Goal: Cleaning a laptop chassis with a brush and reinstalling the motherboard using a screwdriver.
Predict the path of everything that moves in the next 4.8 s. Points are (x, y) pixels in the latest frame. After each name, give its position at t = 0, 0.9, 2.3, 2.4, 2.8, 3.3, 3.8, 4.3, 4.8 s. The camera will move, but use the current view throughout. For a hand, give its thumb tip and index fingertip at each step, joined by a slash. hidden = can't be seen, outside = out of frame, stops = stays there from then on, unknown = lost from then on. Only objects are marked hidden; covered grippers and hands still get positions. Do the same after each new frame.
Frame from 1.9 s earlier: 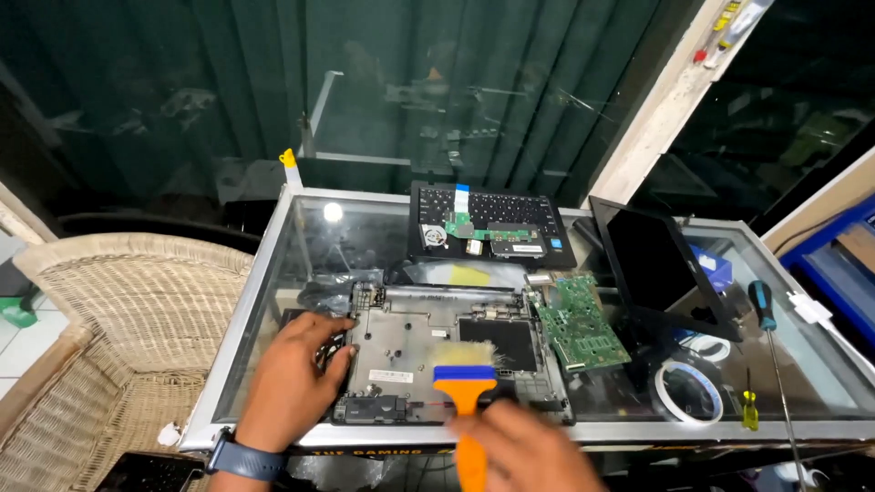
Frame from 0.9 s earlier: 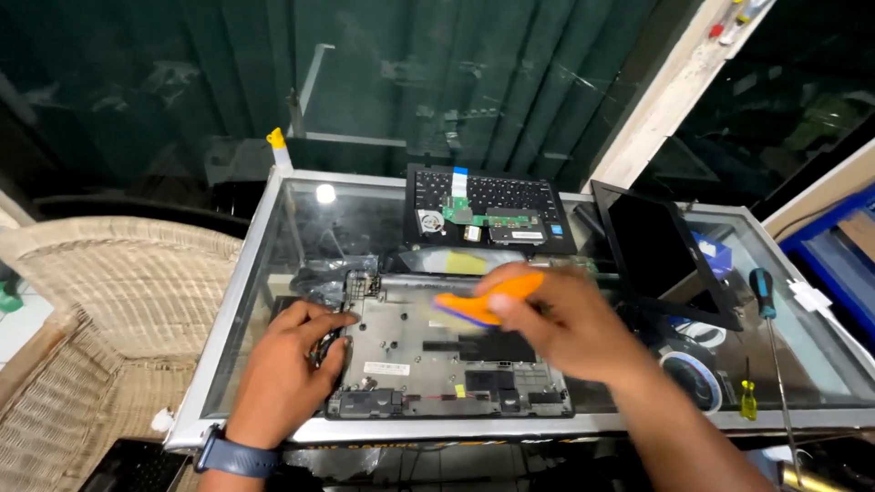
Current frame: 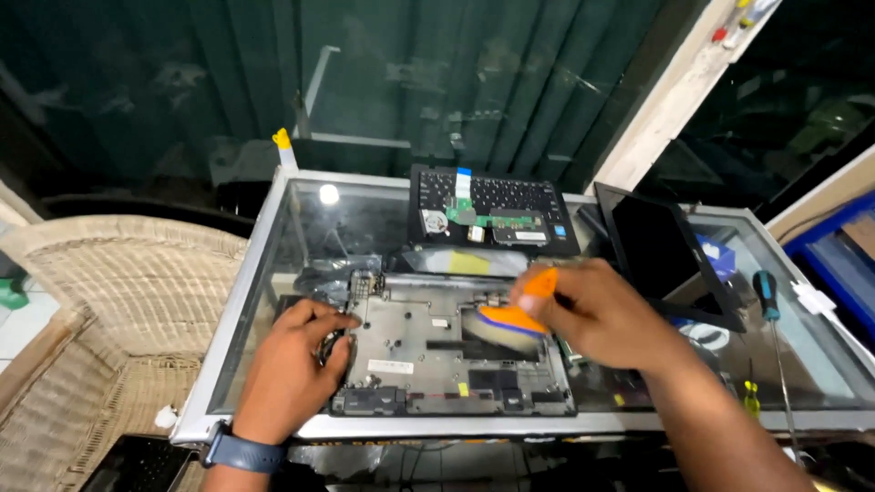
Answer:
orange-handled paintbrush: (517, 314) (514, 309) (507, 376) (501, 397) (538, 390) (548, 390) (607, 407) (592, 409) (573, 378)
right hand: (516, 301)/(505, 308) (518, 311)/(501, 311) (543, 412)/(525, 394) (532, 415)/(520, 404) (554, 407)/(543, 394) (592, 413)/(571, 392) (633, 413)/(603, 396) (623, 416)/(605, 402) (603, 400)/(587, 382)

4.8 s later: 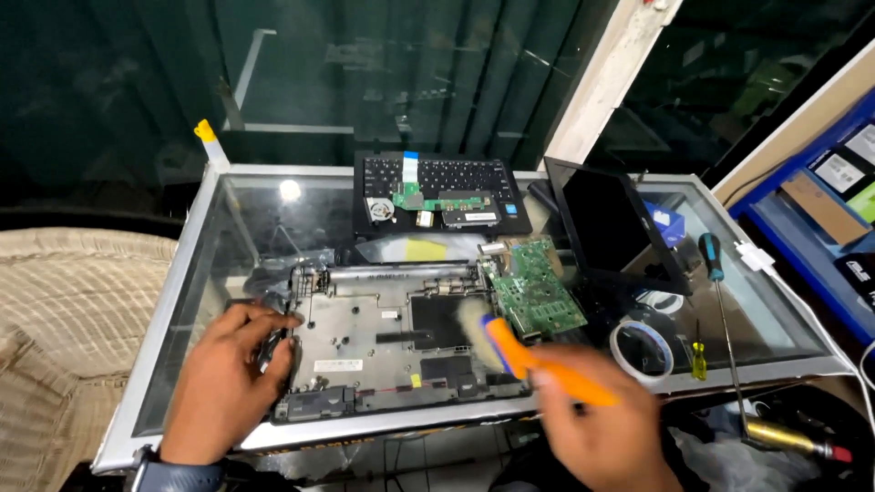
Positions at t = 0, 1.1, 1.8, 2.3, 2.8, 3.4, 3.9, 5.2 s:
orange-handled paintbrush: (522, 358) (654, 379) (663, 388) (674, 386) (574, 343) (563, 338) stops
green laptop motherboard: (535, 290) (535, 290) (546, 288) (548, 221) (475, 203) (429, 251) (414, 366) (405, 379)
left hand: (285, 346)/(296, 324) (400, 365)/(400, 339) (542, 339)/(533, 331) (531, 225)/(513, 230) (394, 171)/(397, 194) (333, 250)/(338, 254) (378, 438)/(385, 417) (353, 438)/(363, 412)
right hand: (548, 377)/(535, 361) (699, 421)/(687, 396) (713, 430)/(694, 404) (729, 432)/(710, 403) (580, 392)/(578, 357) (554, 402)/(570, 334) (479, 370)/(464, 320) (477, 378)/(459, 308)

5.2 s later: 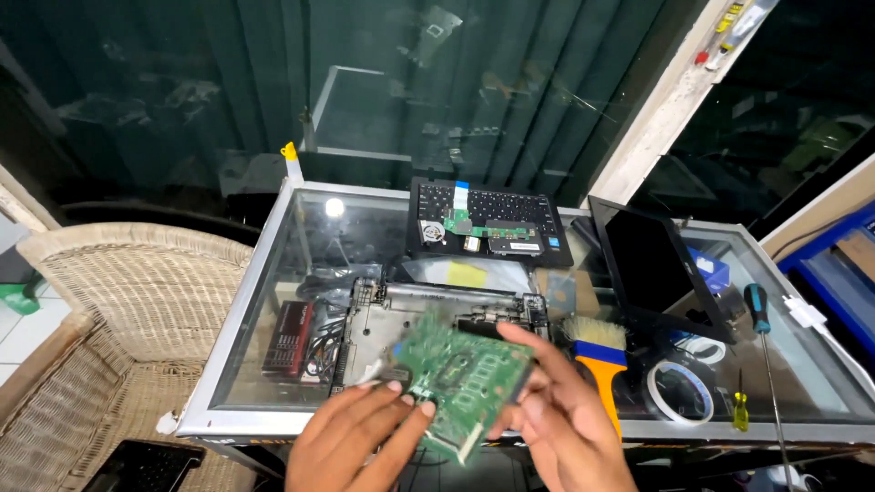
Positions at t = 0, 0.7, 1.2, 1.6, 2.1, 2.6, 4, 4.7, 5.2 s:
green laptop motherboard: (461, 380) (448, 354) (421, 346) (410, 344) (406, 344) (405, 343) (408, 333) (409, 339) (407, 343)
left hand: (414, 425)/(425, 403) (400, 431)/(394, 393) (347, 394)/(348, 370) (343, 390)/(336, 367) (341, 388)/(331, 366) (337, 390)/(332, 367) (364, 407)/(358, 385) (363, 408)/(361, 391) (357, 412)/(359, 392)
right hand: (527, 386)/(511, 324) (494, 365)/(494, 310) (472, 346)/(472, 303) (458, 342)/(462, 301) (453, 341)/(464, 296) (455, 351)/(462, 304) (465, 318)/(459, 299) (465, 326)/(461, 308) (454, 339)/(459, 311)

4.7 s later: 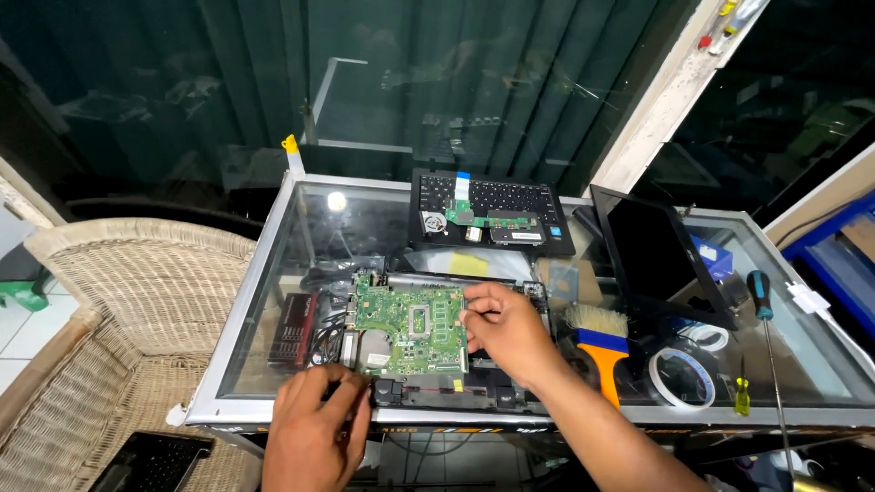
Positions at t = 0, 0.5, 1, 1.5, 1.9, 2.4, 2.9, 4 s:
green laptop motherboard: (412, 328) (408, 332) (403, 335) (398, 338) (397, 337) (399, 333) (402, 333) (411, 322)
left hand: (367, 397)/(364, 380) (361, 400)/(362, 381) (362, 402)/(365, 380) (356, 403)/(364, 377) (339, 372)/(346, 353) (354, 349)/(342, 324) (358, 331)/(350, 296) (368, 331)/(366, 294)
right hand: (466, 315)/(462, 297) (456, 328)/(460, 301) (454, 331)/(456, 300) (450, 335)/(456, 294) (453, 341)/(448, 311) (452, 362)/(450, 334) (454, 369)/(450, 342) (453, 370)/(448, 345)

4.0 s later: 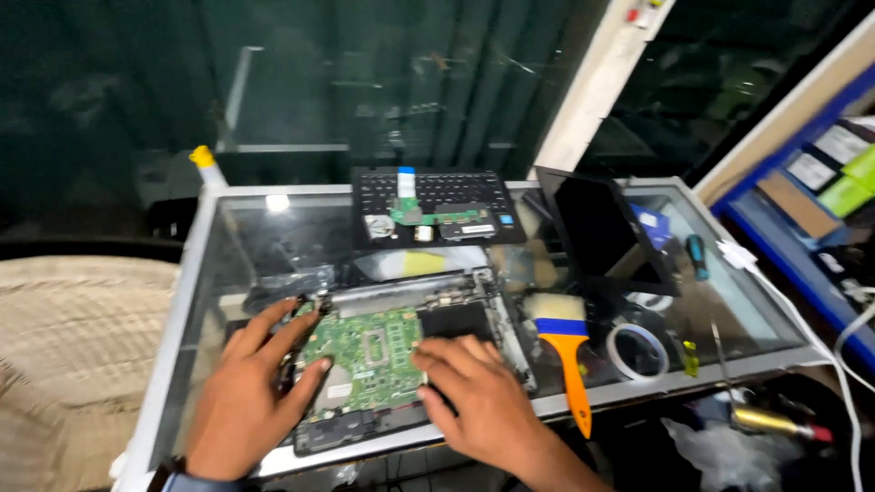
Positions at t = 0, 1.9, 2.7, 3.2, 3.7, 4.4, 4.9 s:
green laptop motherboard: (366, 354) (378, 337) stops
long blue-handled screwdriver: (707, 301) hidden (667, 324) (668, 338) (659, 306) (432, 167) (430, 173)
left hand: (323, 360)/(315, 318) (364, 301)/(362, 306) (425, 402)/(426, 401) (432, 412)/(440, 410) (431, 390)/(444, 384) (400, 304)/(401, 314) (398, 301)/(407, 309)

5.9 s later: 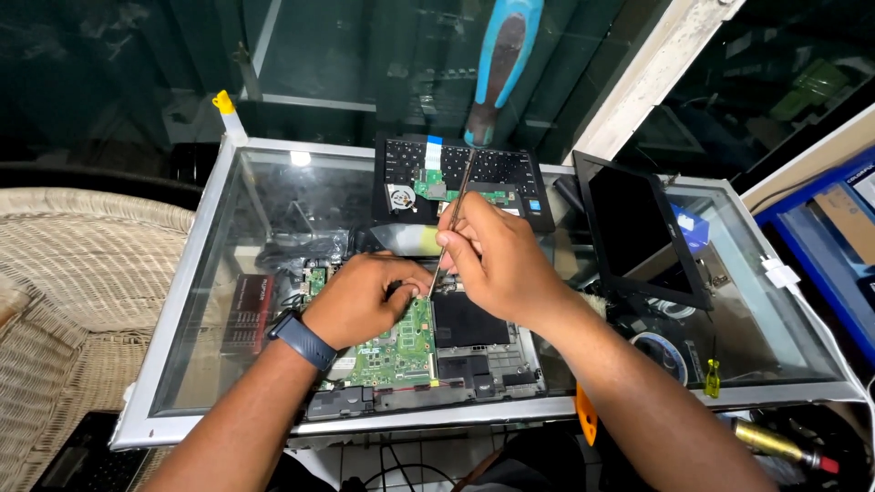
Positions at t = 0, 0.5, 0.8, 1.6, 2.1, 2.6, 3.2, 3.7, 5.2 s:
long blue-handled screwdriver: (469, 161) (472, 165) (466, 170) (462, 165) (459, 165) (479, 165) (601, 189) (637, 212) (620, 199)
left hand: (415, 286)/(431, 289) (416, 286)/(430, 289) (422, 288)/(432, 287) (445, 266)/(444, 274) (446, 250)/(446, 263) (392, 248)/(402, 250) (386, 273)/(383, 274) (377, 289)/(378, 284) (375, 298)/(381, 285)
right hand: (444, 231)/(442, 235) (443, 232)/(443, 240) (435, 240)/(439, 248) (441, 225)/(442, 217) (433, 227)/(435, 203) (457, 216)/(447, 213) (543, 228)/(531, 225) (559, 240)/(548, 236) (539, 229)/(527, 229)

